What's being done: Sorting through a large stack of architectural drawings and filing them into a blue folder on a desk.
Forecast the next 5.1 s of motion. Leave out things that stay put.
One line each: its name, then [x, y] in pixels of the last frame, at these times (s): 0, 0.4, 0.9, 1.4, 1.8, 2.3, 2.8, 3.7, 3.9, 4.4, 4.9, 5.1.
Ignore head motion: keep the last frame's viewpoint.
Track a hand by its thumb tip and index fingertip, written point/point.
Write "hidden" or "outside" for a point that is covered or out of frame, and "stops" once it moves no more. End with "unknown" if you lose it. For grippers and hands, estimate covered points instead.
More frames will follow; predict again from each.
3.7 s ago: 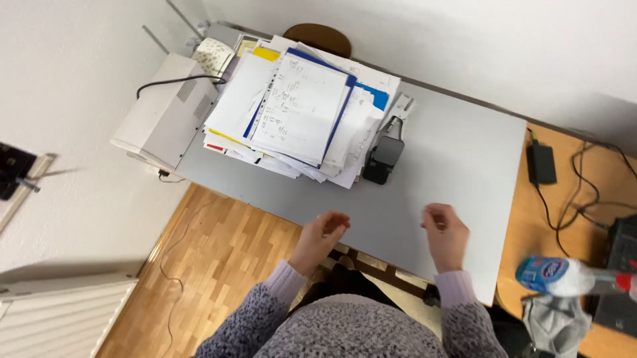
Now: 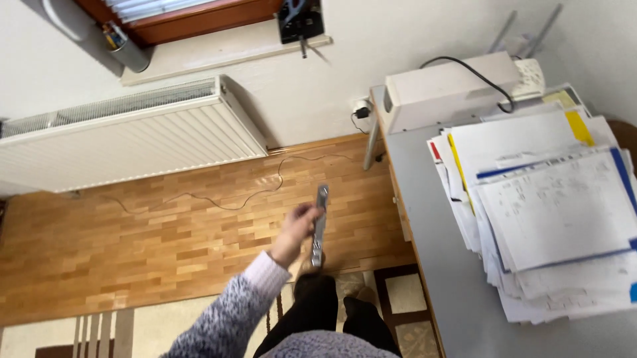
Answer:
silver metal stapler: [320, 225] [249, 69] [253, 31] [254, 30] [256, 44] [256, 44] [256, 44] [256, 44] [256, 44] hidden hidden hidden
blue folder with papers: [557, 209] [557, 209] [557, 209] [557, 209] [557, 209] [572, 209] [583, 189] [584, 211] [576, 213] [560, 218] [549, 305] [537, 352]
white sheet with pencil notes: [559, 212] [559, 212] [559, 212] [559, 212] [559, 212] [565, 215] [569, 252] [556, 221] [551, 223] [539, 225] [524, 309] [517, 355]
left hand: [324, 209]/[320, 207] [253, 72]/[248, 67] [253, 43]/[252, 23] [254, 35]/[249, 16] [336, 141]/[341, 133] [495, 198]/[500, 182] [510, 231]/[511, 224] [512, 190]/[504, 177] [509, 192]/[503, 178] [498, 191]/[491, 182] [488, 266]/[484, 258] [511, 309]/[505, 295]
right hand: [577, 333]/[588, 328] [403, 232]/[401, 220] [346, 199]/[346, 199] [416, 198]/[430, 199] [492, 219]/[512, 202] [515, 263]/[529, 270] [550, 286]/[546, 302] [537, 251]/[553, 271] [536, 258]/[546, 279] [539, 260]/[538, 278] outside outside

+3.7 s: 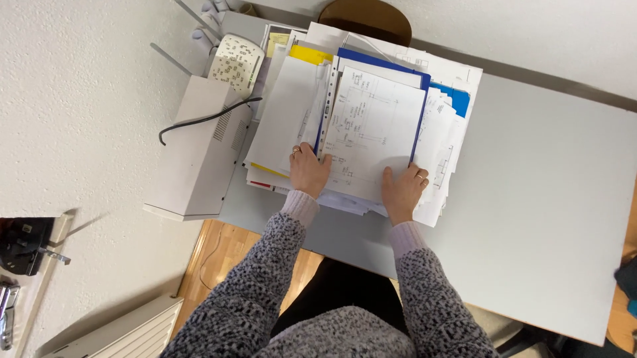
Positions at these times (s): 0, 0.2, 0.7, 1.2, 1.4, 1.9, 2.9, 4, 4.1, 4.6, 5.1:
blue folder with papers: [373, 124] [372, 129] [370, 143] [432, 211] [462, 247] [519, 267] [499, 257] [579, 158] stops
white sheet with pencil notes: [373, 134] [373, 137] [369, 150] [427, 219] [456, 252] [510, 272] [491, 263] [581, 165] [582, 166] [587, 166] [587, 166]
left hand: [328, 156]/[313, 153] [328, 161]/[313, 156] [322, 171]/[311, 166] [378, 239]/[371, 228] [421, 246]/[409, 230] [470, 272]/[463, 246] [472, 252]/[461, 233] [594, 164]/[563, 153] [593, 163]/[558, 151] [452, 216]/[450, 204] [382, 194]/[383, 184]
right hand: [389, 171]/[410, 169] [394, 173]/[414, 174] [395, 182]/[410, 186] [463, 256]/[475, 259] [503, 292]/[520, 280] [545, 312]/[564, 302] [531, 298]/[544, 296] [615, 183]/outside [614, 184]/outside [474, 203]/[483, 187] [404, 166]/[405, 148]

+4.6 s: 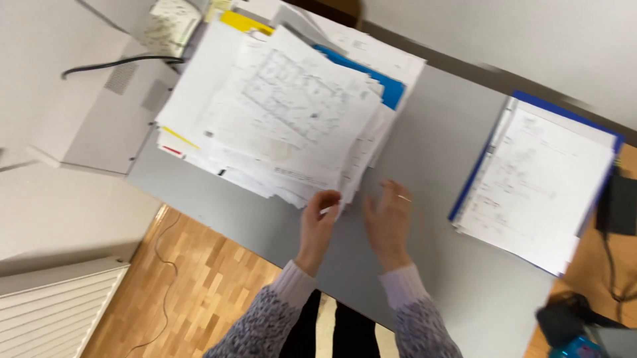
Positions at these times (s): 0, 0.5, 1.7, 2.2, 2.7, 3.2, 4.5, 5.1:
floor plan sheets: [297, 99] [301, 92] [276, 175] [282, 193] [392, 234] [416, 246] [540, 177] [537, 176]
left hand: [337, 207]/[340, 194] [264, 171]/[269, 160] [242, 174]/[252, 177] [262, 188]/[267, 186] [373, 222]/[371, 213] [390, 231]/[386, 220] [512, 185]/[500, 174] [437, 218]/[427, 202]
right hand: [372, 199]/[385, 183] [309, 149]/[310, 127] [252, 193]/[268, 181] [330, 199]/[350, 198] [430, 263]/[426, 261] [446, 274]/[449, 270] [588, 226]/[594, 214] [517, 268]/[517, 259]

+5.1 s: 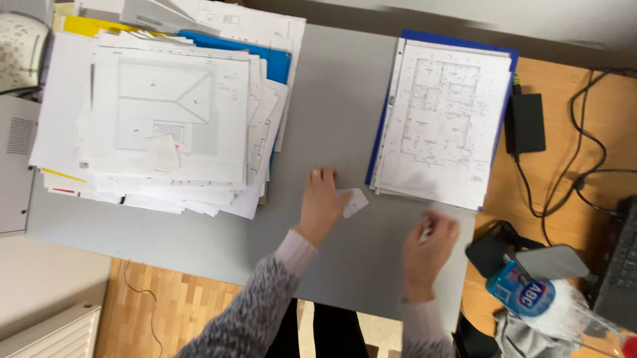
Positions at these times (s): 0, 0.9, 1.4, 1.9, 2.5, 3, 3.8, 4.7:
small white paper scrap: [353, 202] [429, 138] [390, 141] [363, 145] hidden hidden hidden hidden
small paper note with red mark: [163, 153] [163, 153] [163, 153] [155, 145] [433, 140] [441, 140] stops
roof plan sheets: [167, 113] [167, 113] [167, 113] [167, 113] [167, 113] [172, 116] [175, 109] [155, 180]
left hand: [350, 192]/[337, 178] [341, 196]/[340, 188] [166, 181]/[141, 168] [173, 157]/[162, 148] [201, 183]/[200, 180] [110, 200]/[96, 190] [113, 174]/[118, 170] [40, 226]/[106, 217]
right hand: [427, 223]/[426, 215] [443, 132]/[451, 130] [402, 139]/[406, 135] [226, 201]/[225, 193] [438, 139]/[450, 137] [290, 167]/[290, 159] [174, 181]/[161, 147] [157, 218]/[147, 213]

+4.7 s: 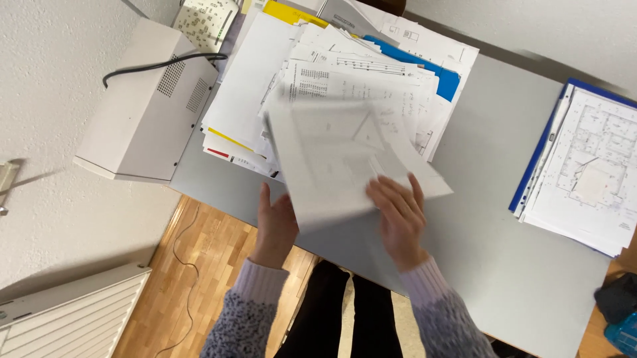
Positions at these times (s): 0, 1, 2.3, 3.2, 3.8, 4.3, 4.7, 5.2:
roof plan sheets: [343, 161] [510, 248] [585, 168] [591, 173] stops
printed table sheet with handwritten note: [353, 94] [353, 94] [353, 94] [353, 94] [351, 111] [345, 117] [353, 107] [339, 103]
structural drawing sheets: hidden [355, 175] [355, 175] [355, 175] [355, 175] [355, 175] [349, 173] [341, 170]
left hand: [264, 180]/[304, 185] [445, 240]/[456, 230] [553, 176]/[549, 158] [496, 233]/[507, 212] [311, 194]/[299, 178] [292, 159]/[283, 156] [294, 138]/[293, 137] [302, 149]/[291, 141]
right hand: [374, 196]/[366, 189] [526, 278]/[553, 263] [635, 215]/outside [514, 213]/[531, 195] [365, 144]/[363, 120] [353, 156]/[363, 124] [325, 167]/[342, 121] [381, 131]/[400, 122]

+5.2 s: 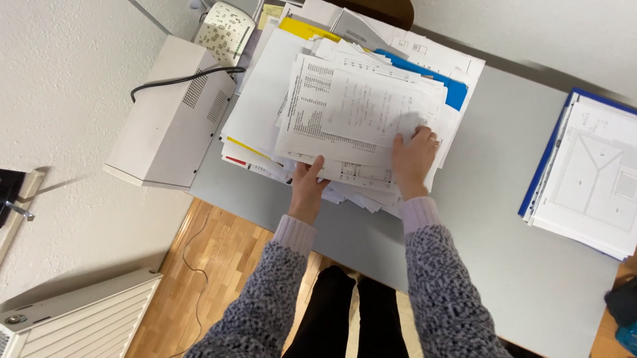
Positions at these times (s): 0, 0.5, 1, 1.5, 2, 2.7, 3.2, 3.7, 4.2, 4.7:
printed table sheet with handwritten note: [353, 109] [356, 118] [385, 182] [412, 192] [416, 194] [468, 214] outside [608, 174] outside outside
structural drawing sheets: [353, 174] [352, 183] [347, 223] [354, 219] [451, 200] [367, 205] [367, 205] [367, 205] [382, 204] [416, 212]
fanned technical drawing sheets: hidden hidden [308, 155] [381, 159] stops
left hand: [322, 153]/[309, 146] [327, 155]/[312, 155] [345, 187]/[336, 184] [345, 202]/[342, 201] [390, 221]/[365, 217] [450, 241]/[418, 224] [635, 207]/[601, 158] [524, 223]/[522, 204] [358, 231]/[343, 216] [381, 223]/[363, 218]
right hand: [394, 136]/[412, 127] [401, 151]/[413, 157] [412, 226]/[417, 223] [447, 242]/[452, 237] [456, 239]/[451, 239] [511, 246]/[510, 236] outside [618, 215]/[636, 215] [475, 217]/[485, 209] [507, 226]/[511, 215]

